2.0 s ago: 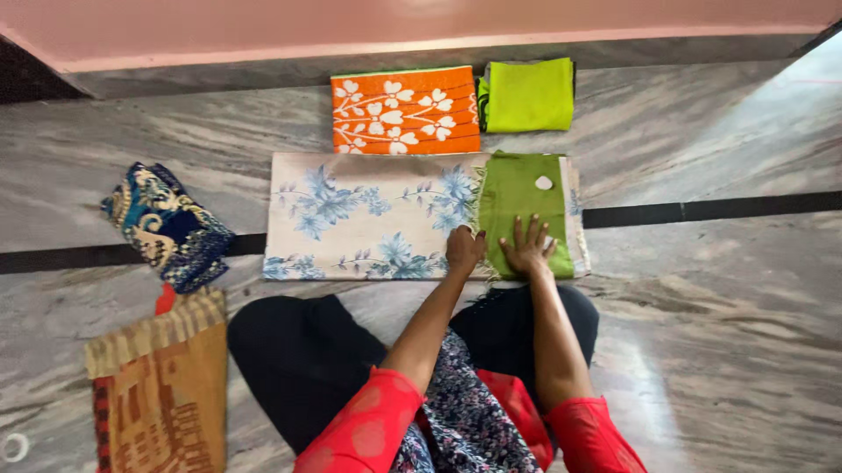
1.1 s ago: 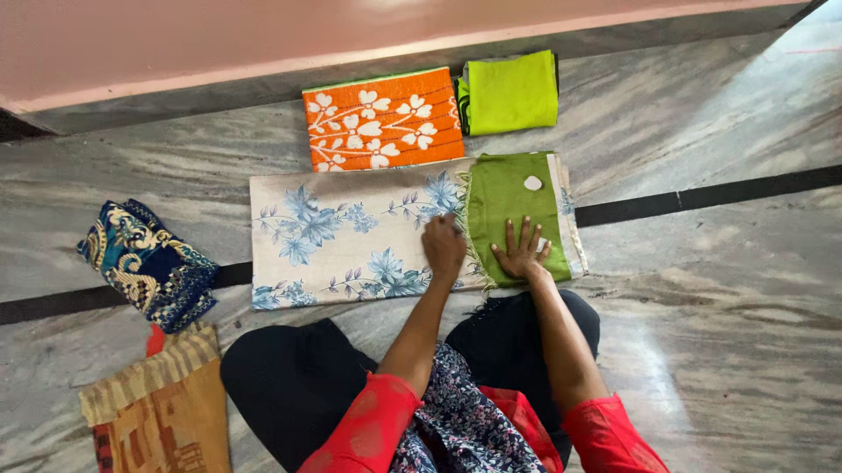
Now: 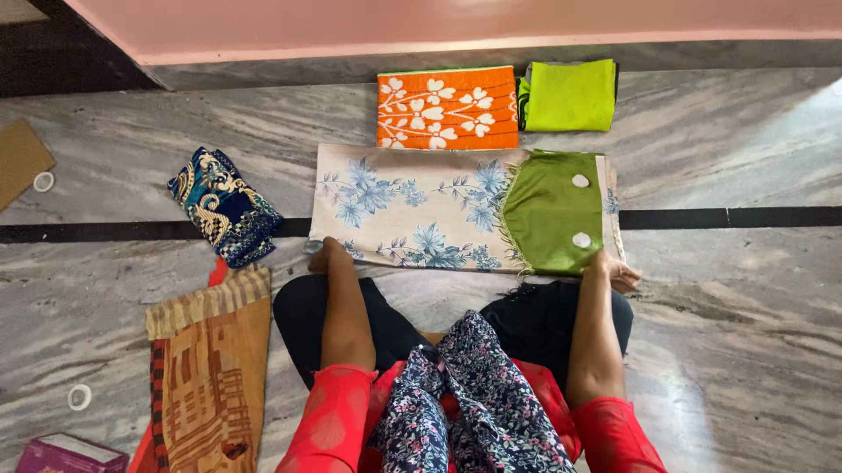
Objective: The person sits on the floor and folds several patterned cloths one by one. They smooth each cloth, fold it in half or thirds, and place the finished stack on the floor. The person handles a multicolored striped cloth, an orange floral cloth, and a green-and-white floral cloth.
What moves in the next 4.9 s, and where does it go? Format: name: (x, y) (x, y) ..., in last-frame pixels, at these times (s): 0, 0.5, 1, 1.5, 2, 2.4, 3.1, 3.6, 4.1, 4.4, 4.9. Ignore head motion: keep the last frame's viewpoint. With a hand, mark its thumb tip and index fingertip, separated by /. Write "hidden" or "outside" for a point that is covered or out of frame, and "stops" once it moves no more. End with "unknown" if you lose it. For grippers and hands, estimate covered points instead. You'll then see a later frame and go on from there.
white floral curtain with green border: (466, 212) (470, 217) (455, 211) (461, 221) (468, 239) (469, 240) (467, 185) (457, 221) (462, 221) (491, 224) (514, 220)
left hand: (336, 249)/(325, 251) (317, 226)/(317, 228) (309, 209)/(307, 213) (321, 233)/(313, 229) (332, 230)/(332, 218) (333, 216)/(330, 203) (314, 194)/(316, 184) (338, 233)/(332, 224) (467, 257)/(456, 224) (471, 259)/(473, 234) (386, 239)/(369, 211)
right hand: (609, 249)/(635, 261) (630, 238)/(643, 255) (620, 191)/(638, 193) (555, 217)/(566, 219) (581, 218)/(578, 205) (595, 215)/(590, 193) (626, 189)/(621, 181) (592, 238)/(607, 225) (583, 224)/(591, 230) (621, 225)/(621, 225) (612, 195)/(624, 191)

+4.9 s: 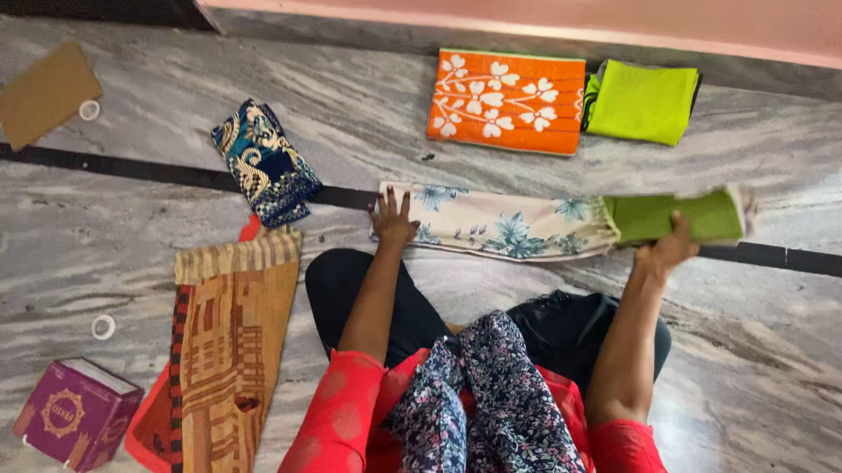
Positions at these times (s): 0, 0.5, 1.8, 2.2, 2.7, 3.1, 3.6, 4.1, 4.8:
white floral curtain with green border: (559, 225) (469, 220) (478, 217) (479, 220) (479, 220) (512, 220) (478, 219) (484, 220) (486, 200)
left hand: (420, 224)/(406, 193) (407, 191)/(413, 208) (462, 224)/(444, 232) (448, 228)/(415, 223) (423, 209)/(404, 225) (479, 241)/(473, 215) (432, 222)/(401, 229) (446, 226)/(442, 221) (374, 202)/(367, 204)
right hand: (675, 215)/(687, 212) (466, 256)/(483, 217) (555, 226)/(579, 210) (473, 223)/(486, 196) (475, 228)/(482, 203) (475, 237)/(476, 218) (528, 243)/(559, 220) (463, 233)/(469, 218) (684, 263)/(674, 261)

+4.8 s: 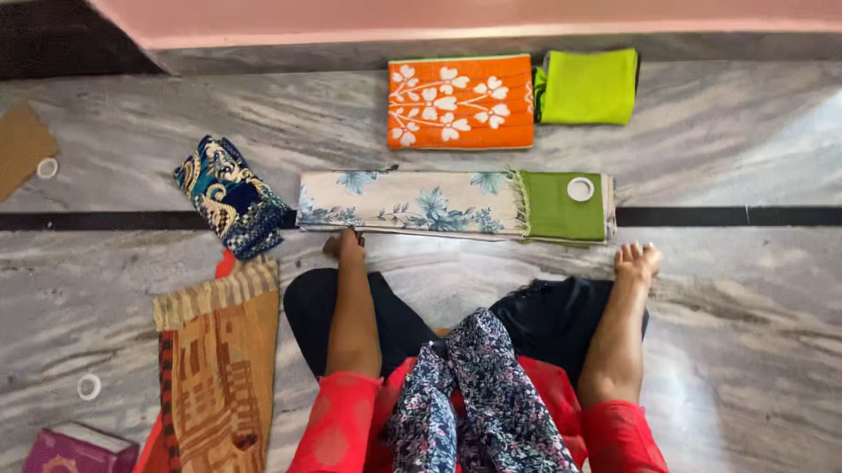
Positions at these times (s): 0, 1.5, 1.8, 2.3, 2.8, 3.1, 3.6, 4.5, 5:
white floral curtain with green border: (455, 205) (458, 201) (457, 205) (461, 203) (459, 201) (464, 199) (492, 206) (484, 209) (481, 216)
left hand: (345, 223)/(339, 226) (355, 212)/(354, 229) (353, 217)/(356, 225) (359, 212)/(365, 226) (363, 216)/(369, 227) (364, 217)/(368, 229) (338, 185)/(347, 189) (341, 219)/(343, 226) (350, 227)/(350, 233)
right hand: (653, 239)/(643, 238) (600, 224)/(598, 226) (601, 214)/(612, 208) (598, 208)/(598, 208) (612, 212)/(609, 226) (591, 205)/(601, 205) (646, 194)/(652, 189) (628, 226)/(640, 235) (624, 224)/(638, 241)

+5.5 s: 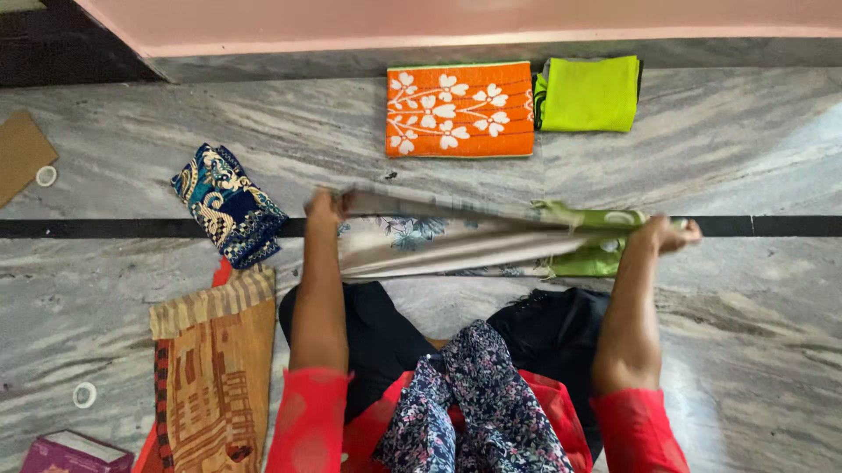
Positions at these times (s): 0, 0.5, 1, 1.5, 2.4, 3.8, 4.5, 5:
white floral curtain with green border: (487, 236) (481, 205) (475, 202) (480, 202) (487, 208) (476, 222) stops
left hand: (328, 173)/(326, 178) (412, 262)/(395, 222) (335, 154)/(327, 128) (335, 165)/(330, 162) (326, 208)/(315, 208) (327, 218)/(319, 208) (463, 233)/(460, 210) (365, 212)/(338, 201)
right hand: (666, 216)/(696, 220) (598, 211)/(623, 204) (588, 224)/(623, 219) (642, 243)/(649, 254) (653, 236)/(664, 237) (528, 224)/(540, 211) (499, 225)/(509, 201) (499, 227)/(510, 204)

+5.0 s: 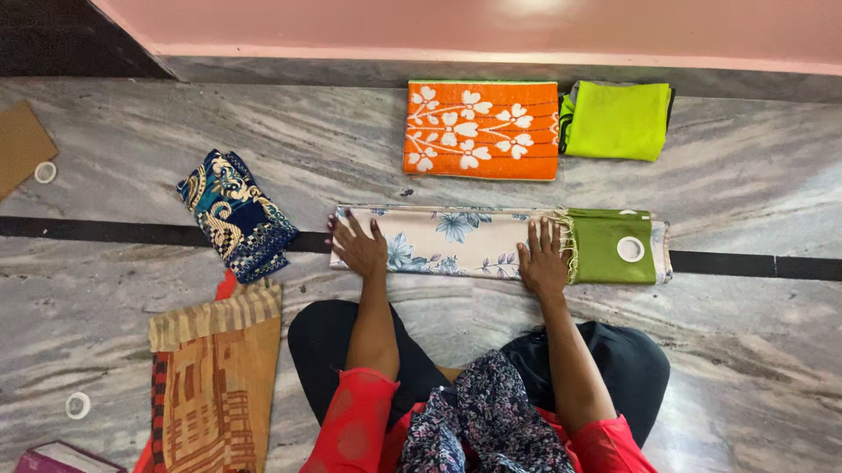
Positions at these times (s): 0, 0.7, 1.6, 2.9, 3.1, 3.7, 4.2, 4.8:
white floral curtain with green border: (499, 243) (495, 242) (498, 247) (528, 242) (526, 244) (531, 252) (534, 249) (465, 236)
left hand: (380, 223)/(353, 210) (414, 219)/(401, 196) (357, 235)/(323, 238) (438, 255)/(450, 237) (444, 261)/(460, 248) (423, 264)/(448, 240) (447, 278)/(459, 245) (454, 275)/(446, 257)
right hand: (519, 246)/(531, 222) (520, 247)/(533, 222) (625, 257)/(664, 257) (522, 262)/(511, 250) (522, 259)/(513, 252) (523, 267)/(525, 260) (579, 254)/(598, 253) (473, 277)/(468, 257)

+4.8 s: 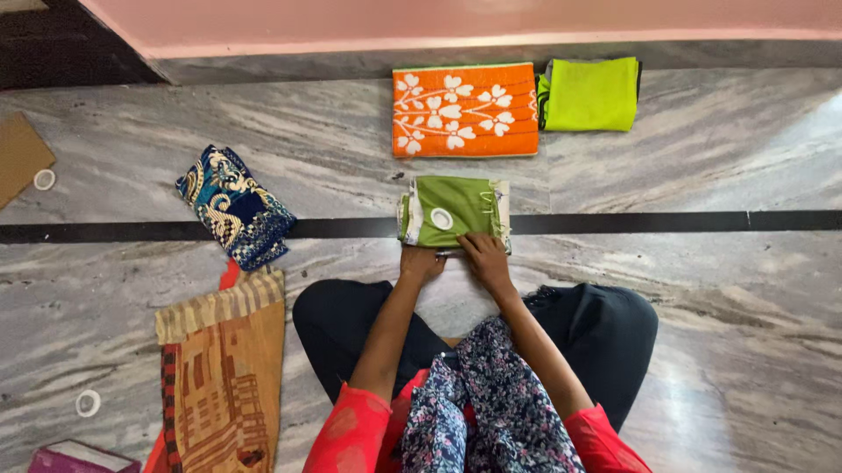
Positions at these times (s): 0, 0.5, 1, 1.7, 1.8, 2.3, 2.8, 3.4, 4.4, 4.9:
white floral curtain with green border: (455, 215) (459, 225) (461, 218) (399, 225) (393, 214) (348, 138) (366, 120) stops
navy and gold patterned cloth: (236, 208) (236, 208) (236, 208) (236, 208) (236, 208) (236, 208) (237, 208) (366, 221) (464, 221) (442, 223)
left hand: (448, 259)/(439, 242) (430, 255)/(413, 235) (423, 234)/(405, 228) (437, 260)/(433, 236) (414, 248)/(418, 227) (346, 194)/(358, 169) (299, 206)/(259, 191) (413, 238)/(410, 238) (413, 217)/(385, 225) (402, 221)/(378, 220)
right hand: (466, 256)/(460, 238) (493, 261)/(489, 244) (471, 223)/(488, 198) (507, 257)/(511, 247) (493, 254)/(507, 240) (469, 247)/(491, 232) (474, 247)/(495, 231) (489, 260)/(498, 233) (523, 245)/(541, 239) (520, 246)/(512, 240)

